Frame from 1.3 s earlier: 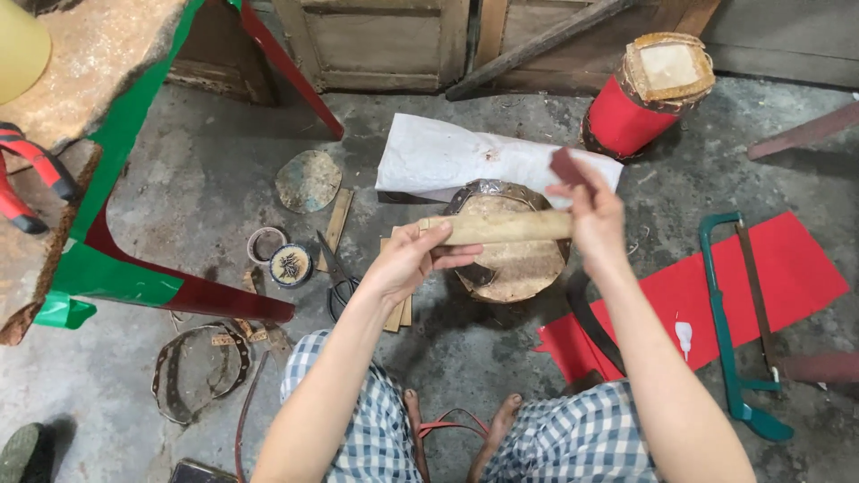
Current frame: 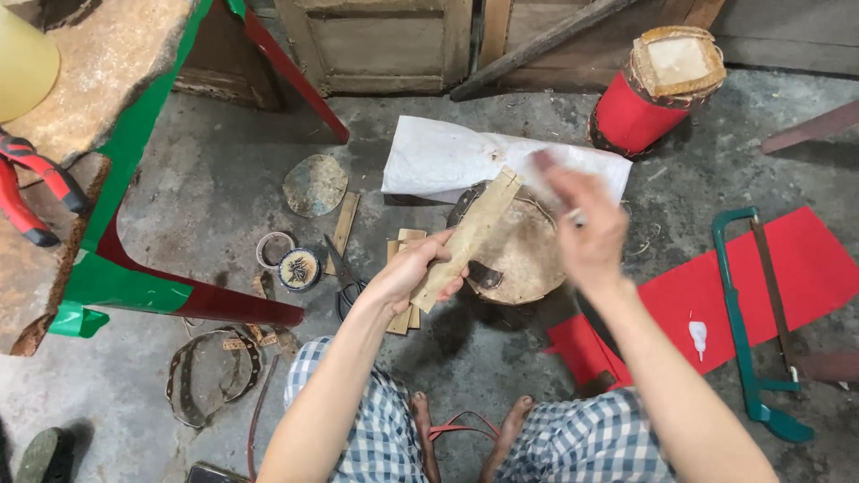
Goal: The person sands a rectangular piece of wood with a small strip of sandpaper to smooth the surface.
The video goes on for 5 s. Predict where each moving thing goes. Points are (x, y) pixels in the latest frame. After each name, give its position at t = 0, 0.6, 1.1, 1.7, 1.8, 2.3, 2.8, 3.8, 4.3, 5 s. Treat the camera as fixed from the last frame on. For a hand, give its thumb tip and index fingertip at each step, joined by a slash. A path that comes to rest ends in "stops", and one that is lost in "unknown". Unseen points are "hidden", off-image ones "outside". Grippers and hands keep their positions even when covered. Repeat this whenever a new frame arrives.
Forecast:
flat rectangular wood strip: (468, 239) (468, 235) (473, 221) (465, 224) (470, 220) (473, 228) (466, 232) (467, 226) (452, 207) (477, 221)
small reddish-brown sandpaper: (545, 168) (486, 216) (553, 169) (552, 161) (461, 229) (556, 154) (568, 150) (597, 147) (604, 165) (537, 167)
left hand: (448, 254)/(470, 229) (449, 254)/(466, 227) (441, 241)/(464, 220) (445, 239)/(453, 210) (447, 237)/(456, 209) (450, 242)/(457, 219) (443, 243)/(452, 214) (450, 258)/(454, 221) (449, 246)/(444, 208) (418, 209)/(438, 211)
right hand: (563, 199)/(547, 176) (511, 239)/(493, 224) (568, 206)/(555, 166) (571, 200)/(555, 171) (496, 264)/(480, 235) (565, 203)/(551, 171) (584, 199)/(564, 165) (609, 198)/(593, 155) (607, 193)/(608, 166) (553, 194)/(535, 168)

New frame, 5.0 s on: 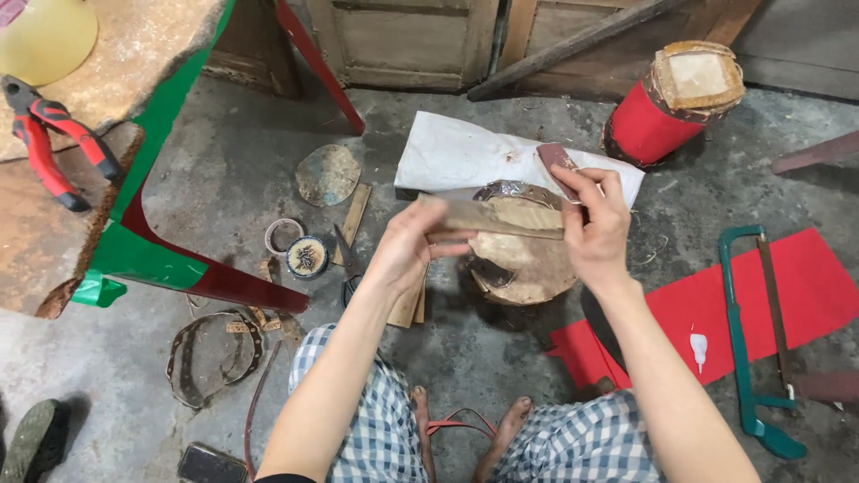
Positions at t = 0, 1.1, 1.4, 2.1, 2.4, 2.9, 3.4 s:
flat rectangular wood strip: (494, 217) (493, 193) (499, 196) (496, 198) (514, 192) stops
small reddish-brown sandpaper: (557, 168) (615, 151) (470, 219) (622, 161) (483, 207) (481, 213) (493, 201)
left hand: (437, 202)/(455, 206) (445, 225)/(454, 203) (453, 227)/(459, 207) (448, 228)/(459, 207) (452, 216)/(472, 206) stops
right hand: (570, 196)/(555, 168) (605, 190)/(589, 161) (496, 244)/(472, 224) (634, 192)/(624, 158) (510, 232)/(489, 208) (594, 197)/(580, 160) (600, 180)/(599, 160)

